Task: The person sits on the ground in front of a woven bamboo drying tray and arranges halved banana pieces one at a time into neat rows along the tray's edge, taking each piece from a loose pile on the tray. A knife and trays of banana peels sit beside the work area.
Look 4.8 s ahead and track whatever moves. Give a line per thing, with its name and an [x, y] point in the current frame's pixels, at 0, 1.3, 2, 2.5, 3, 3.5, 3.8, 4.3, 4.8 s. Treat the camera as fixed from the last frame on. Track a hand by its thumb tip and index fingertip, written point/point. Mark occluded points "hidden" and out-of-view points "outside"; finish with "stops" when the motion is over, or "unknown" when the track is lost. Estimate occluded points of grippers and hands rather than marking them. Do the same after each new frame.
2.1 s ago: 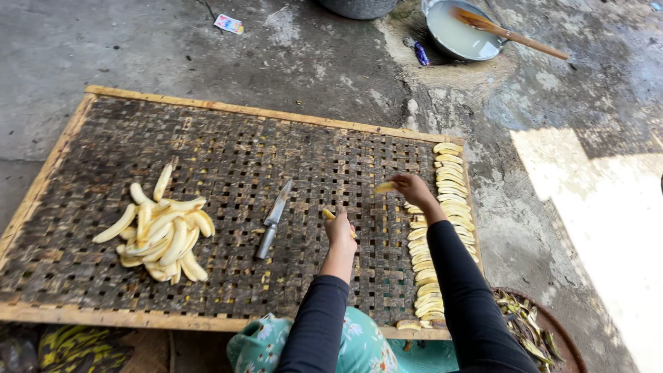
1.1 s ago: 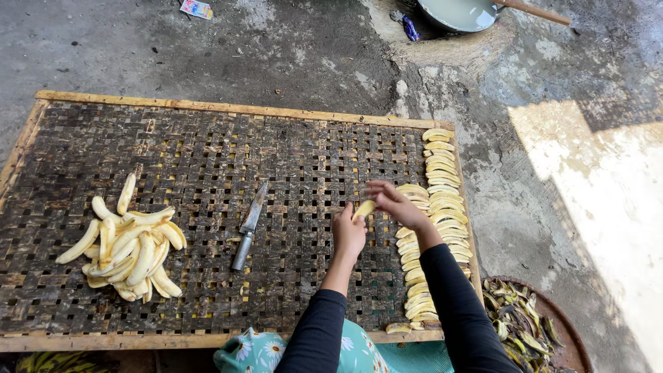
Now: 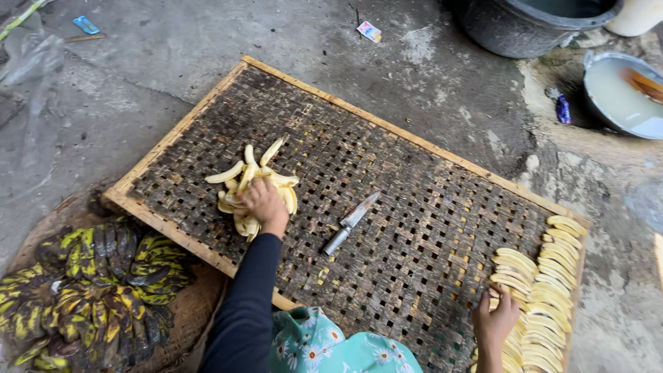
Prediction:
peeled banana slice: hidden [410, 209] [519, 257] [523, 254] stops
peeled banana slice: hidden [402, 201] [425, 241] [445, 240] [517, 243] [526, 243] stops
peeled banana slice: hidden hidden hidden hidden hidden hidden hidden [249, 183] [363, 181]
left hand: [282, 196]/[267, 174] [415, 214]/[413, 211] [422, 244]/[427, 237] [433, 242]/[431, 229] [311, 185]/[307, 173] [236, 192]/[217, 176] [263, 188]/[241, 171] [250, 190]/[245, 177] [357, 189]/[358, 169]
right hand: [485, 289]/[492, 284] [413, 233]/[422, 211] [523, 249]/[520, 244] [485, 246]/[487, 235] [529, 241]/[528, 236] [535, 243]/[542, 238] [523, 264]/[529, 260] [486, 262]/[489, 253] [416, 213]/[418, 192]

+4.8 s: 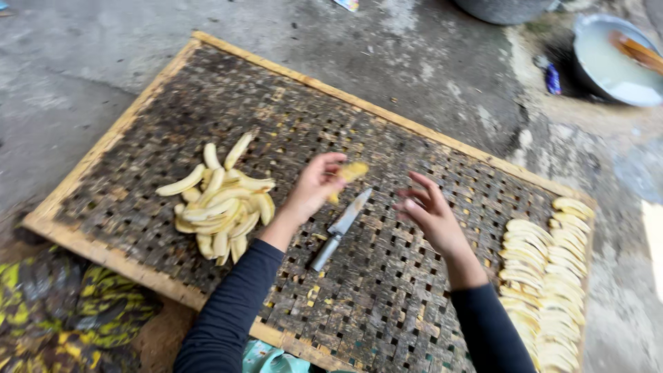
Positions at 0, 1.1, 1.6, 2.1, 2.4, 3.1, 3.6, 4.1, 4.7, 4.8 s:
peeled banana slice: [348, 174] [531, 226] [527, 220] [531, 221] [534, 223] [534, 223] hidden hidden hidden hidden
peeled banana slice: hidden hidden hidden hidden [269, 140] [455, 209] [528, 211] [535, 215] stops
peeled banana slice: hidden hidden hidden hidden [267, 154] [425, 218] [437, 218] [442, 238] [529, 205] [534, 206]
peeled banana slice: hidden hidden hidden hidden [270, 188] [425, 244] [440, 243] [449, 257] [460, 237] [461, 232]
left hand: [341, 183]/[341, 159] [198, 205]/[196, 190] [239, 211]/[225, 188] [220, 210]/[220, 189] [266, 156]/[271, 146] [424, 214]/[429, 215] [434, 218]/[441, 219] [440, 227]/[444, 231] [430, 205]/[435, 204] [429, 203]/[434, 199]
right hand: [410, 205]/[410, 181] [546, 224]/[547, 219] [541, 225]/[543, 223] [510, 216]/[514, 215] [469, 205]/[467, 196] [458, 220]/[455, 208] [525, 204]/[523, 199] [461, 224]/[453, 220] [535, 200]/[539, 197] [511, 201]/[508, 195]

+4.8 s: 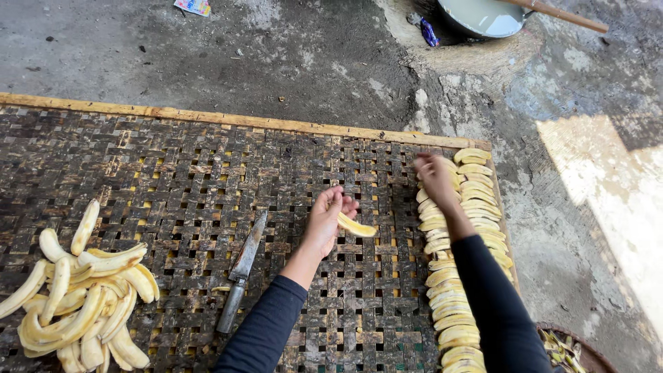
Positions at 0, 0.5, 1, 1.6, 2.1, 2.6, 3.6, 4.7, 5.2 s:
peeled banana slice: [355, 227] [349, 194] [419, 147] [432, 152] [432, 154] [432, 154] [432, 154] hidden hidden
peeled banana slice: [85, 226] [85, 226] [85, 226] [94, 194] [286, 172] [350, 175] [428, 147] [433, 149] [433, 149]
peeled banana slice: hidden hidden hidden [92, 194] [280, 169] [324, 181] [322, 202] [405, 318] [410, 368]
left hand: [338, 195]/[344, 188] [334, 180]/[321, 162] [126, 211]/[80, 200] [108, 199]/[85, 194] [288, 174]/[288, 162] [334, 188]/[334, 178] [326, 201]/[329, 191] [379, 260]/[366, 229] [165, 275]/[151, 267]
right hand: [414, 164]/[411, 159] [343, 204]/[341, 195] [435, 131]/[438, 127] [447, 151]/[438, 140] [403, 147]/[405, 139] [370, 173]/[367, 170] [433, 136]/[442, 131] [414, 298]/[406, 291] [410, 329]/[407, 323]

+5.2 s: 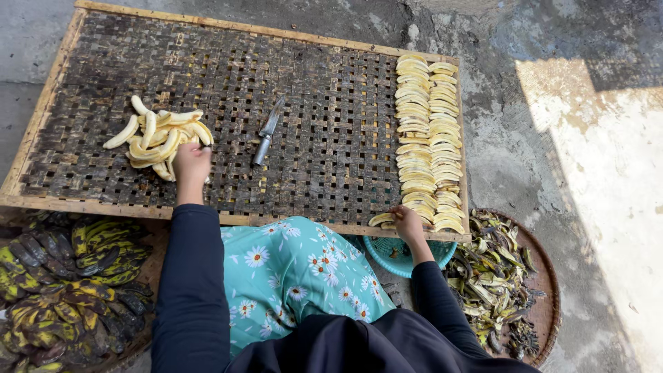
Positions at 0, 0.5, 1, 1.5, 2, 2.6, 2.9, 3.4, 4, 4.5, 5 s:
peeled banana slice: hidden hidden hidden hidden hidden [305, 119] [371, 167] [372, 207] [379, 212] stops
peeled banana slice: hidden hidden hidden hidden hidden [293, 99] [360, 154] [341, 179] [356, 196] [375, 198] [382, 203]
peeled banana slice: hidden hidden hidden hidden hidden [295, 133] [353, 187] [333, 210] [338, 215] [343, 213] [353, 208]
left hand: [209, 148]/[197, 143] [182, 171]/[170, 169] [144, 154]/[143, 178] [161, 152]/[142, 153] [181, 150]/[166, 129] [293, 91]/[303, 94] [369, 152]/[371, 155] [350, 177]/[351, 174] [360, 194]/[356, 187] [352, 182]/[349, 184] [355, 188]/[346, 181]
right hand: [389, 210]/[387, 206] [399, 215]/[399, 207] [407, 218]/[412, 211] [413, 220]/[415, 213] [410, 220]/[411, 214] [365, 164]/[373, 142] [358, 178]/[367, 150] [366, 200]/[363, 196] [375, 202]/[373, 196] [377, 188]/[374, 183] [396, 200]/[399, 191]

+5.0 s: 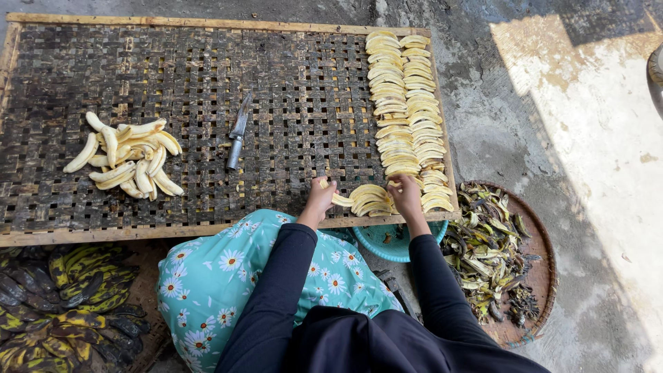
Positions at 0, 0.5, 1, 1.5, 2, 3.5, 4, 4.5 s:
peeled banana slice: [339, 198] [337, 197] [337, 198] [341, 192] [340, 177] [358, 180] stops
left hand: [337, 177]/[328, 171] [336, 178]/[328, 170] [337, 178]/[328, 169] [339, 175]/[328, 161] [333, 154]/[320, 146] [110, 138]/[131, 119] [140, 148]/[153, 139] [13, 233]/[18, 219]
right hand: [381, 184]/[383, 175] [380, 194]/[384, 192] [377, 196]/[381, 187] [350, 182]/[346, 169] [327, 178]/[326, 167] [366, 155]/[362, 150] [365, 155]/[359, 153] [284, 153]/[284, 140]

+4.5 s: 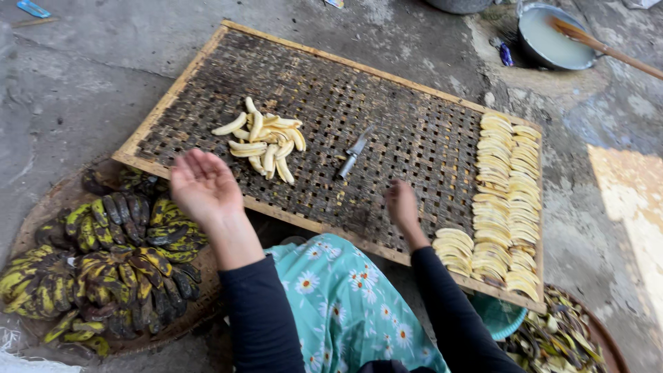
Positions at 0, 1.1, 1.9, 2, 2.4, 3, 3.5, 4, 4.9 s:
peeled banana slice: hidden [352, 174] [448, 231] [449, 231] [450, 232] hidden hidden hidden hidden
peeled banana slice: hidden [344, 167] [419, 227] [425, 227] [444, 219] [459, 224] stops
left hand: [177, 167]/[186, 158] [349, 164]/[341, 167] [424, 222]/[425, 213] [427, 223]/[425, 213] [437, 231]/[427, 215] [304, 145]/[306, 143] [269, 165]/[270, 168] [160, 167]/[108, 157] [271, 147]/[257, 136]
right hand: [382, 190]/[386, 179] [349, 178]/[346, 168] [447, 222]/[453, 222] [454, 215]/[459, 215] [449, 209]/[446, 205] [428, 199]/[432, 198] [421, 233]/[421, 229] [402, 224]/[402, 221] [420, 233]/[421, 230]

